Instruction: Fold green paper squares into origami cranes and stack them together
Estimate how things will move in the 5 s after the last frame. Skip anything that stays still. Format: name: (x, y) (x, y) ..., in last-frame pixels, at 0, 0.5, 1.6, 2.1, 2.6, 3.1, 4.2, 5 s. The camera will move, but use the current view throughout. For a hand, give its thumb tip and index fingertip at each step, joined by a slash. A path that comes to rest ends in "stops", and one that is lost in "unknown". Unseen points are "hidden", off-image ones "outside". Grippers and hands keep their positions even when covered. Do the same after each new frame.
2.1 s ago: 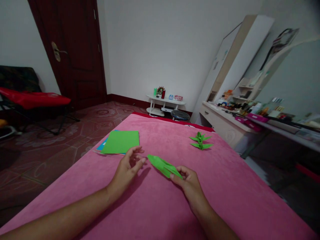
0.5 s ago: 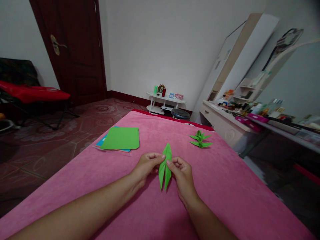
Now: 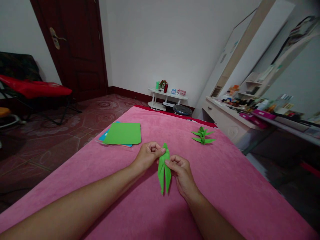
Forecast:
partly folded green paper crane: (165, 167) (169, 159) (168, 158) (169, 156) (168, 156) (170, 156) (168, 157) (176, 150)
left hand: (168, 149)/(163, 153) (172, 156)/(168, 159) (171, 156)/(167, 158) (168, 155)/(169, 159) (167, 155)/(168, 159) (167, 156)/(168, 164) (169, 157)/(168, 158) (171, 156)/(173, 153)
right hand: (167, 160)/(168, 165) (173, 155)/(173, 158) (170, 157)/(171, 157) (172, 157)/(169, 155) (172, 157)/(169, 155) (172, 157)/(170, 157) (172, 157)/(167, 154) (175, 155)/(174, 153)

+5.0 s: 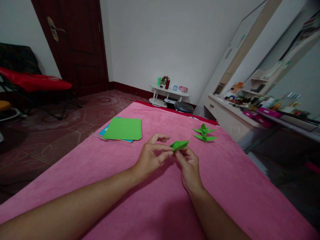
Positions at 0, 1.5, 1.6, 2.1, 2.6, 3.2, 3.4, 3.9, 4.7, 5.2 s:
partly folded green paper crane: (178, 146) (172, 152) (172, 152) (172, 154) (170, 158) (168, 151) (168, 144) (177, 153) (173, 159) (170, 155)
left hand: (173, 152)/(175, 150) (174, 155)/(173, 155) (172, 154)/(172, 156) (169, 149)/(169, 153) (173, 154)/(170, 156) (169, 149)/(165, 149) (166, 143)/(164, 144) (177, 153)/(177, 150) (176, 157)/(169, 159) (172, 151)/(172, 154)
right hand: (176, 152)/(175, 149) (174, 154)/(173, 155) (173, 153)/(172, 154) (175, 152)/(172, 151) (173, 154)/(173, 154) (171, 152)/(170, 152) (171, 152)/(171, 149) (179, 150)/(178, 152) (175, 155)/(176, 159) (173, 154)/(172, 160)

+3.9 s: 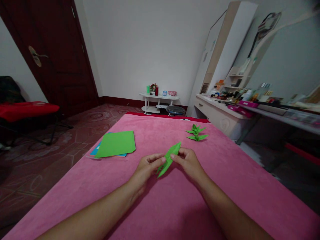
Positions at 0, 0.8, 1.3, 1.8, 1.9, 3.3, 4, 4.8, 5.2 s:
partly folded green paper crane: (169, 159) (166, 166) (163, 163) (161, 167) (162, 169) (164, 172) (164, 170) (164, 165) (164, 166)
left hand: (168, 160)/(169, 157) (168, 163)/(162, 166) (164, 158)/(165, 161) (165, 161)/(163, 167) (167, 163)/(164, 169) (170, 167)/(166, 174) (169, 167)/(168, 168) (164, 164)/(166, 161) (162, 160)/(164, 162)
right hand: (170, 156)/(170, 158) (167, 162)/(169, 165) (165, 161)/(166, 167) (165, 161)/(167, 167) (166, 159)/(168, 163) (173, 153)/(170, 150) (168, 160)/(171, 155) (171, 162)/(164, 164) (172, 164)/(163, 167)

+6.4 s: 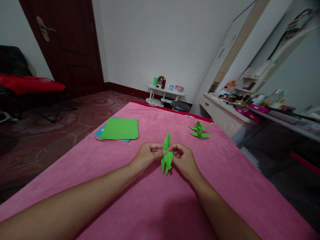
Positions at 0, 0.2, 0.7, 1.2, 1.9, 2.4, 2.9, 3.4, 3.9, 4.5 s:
left hand: (169, 153)/(170, 151) (170, 156)/(172, 151) (167, 153)/(169, 150) (166, 150)/(167, 152) (169, 155)/(167, 150) (169, 156)/(167, 152) (168, 153)/(164, 152) (167, 152)/(164, 154) (169, 155)/(170, 153) (169, 151)/(169, 154)
right hand: (169, 155)/(169, 152) (170, 154)/(170, 153) (172, 154)/(164, 152) (172, 154)/(164, 155) (170, 155)/(170, 154) (167, 155)/(171, 156) (168, 151)/(171, 156) (167, 151)/(168, 160) (168, 154)/(166, 146) (170, 151)/(170, 154)

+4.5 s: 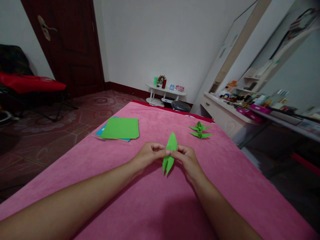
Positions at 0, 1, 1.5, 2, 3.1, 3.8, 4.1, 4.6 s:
partly folded green paper crane: (170, 153) (168, 158) (167, 160) (166, 162) (167, 153) (168, 156) stops
left hand: (170, 151)/(169, 154) (168, 152)/(166, 150) (166, 153)/(166, 150) (168, 152)/(167, 151) (167, 148)/(165, 144) (169, 151)/(169, 148) stops
right hand: (170, 151)/(171, 154) (171, 152)/(169, 148) (172, 153)/(169, 152) (171, 153)/(167, 155) (173, 149)/(174, 146) (170, 152)/(170, 146) (173, 150)/(172, 148) (173, 151)/(172, 149)

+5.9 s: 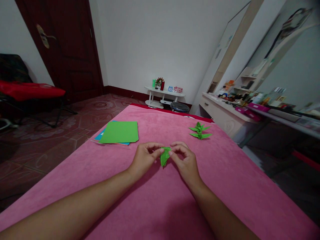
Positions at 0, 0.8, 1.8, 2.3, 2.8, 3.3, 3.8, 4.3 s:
partly folded green paper crane: (165, 156) (164, 163) (164, 165) (164, 151) (165, 148) (168, 156) (169, 163) (167, 164)
left hand: (166, 150)/(166, 149) (167, 154)/(166, 154) (167, 160)/(157, 165) (169, 153)/(168, 151) (168, 153)/(166, 153) (170, 158)/(167, 159) (171, 157)/(166, 165) (170, 155)/(166, 165)
right hand: (172, 152)/(171, 155) (168, 155)/(169, 156) (168, 156)/(169, 161) (173, 150)/(171, 154) (167, 156)/(167, 159) (170, 154)/(172, 158) stops

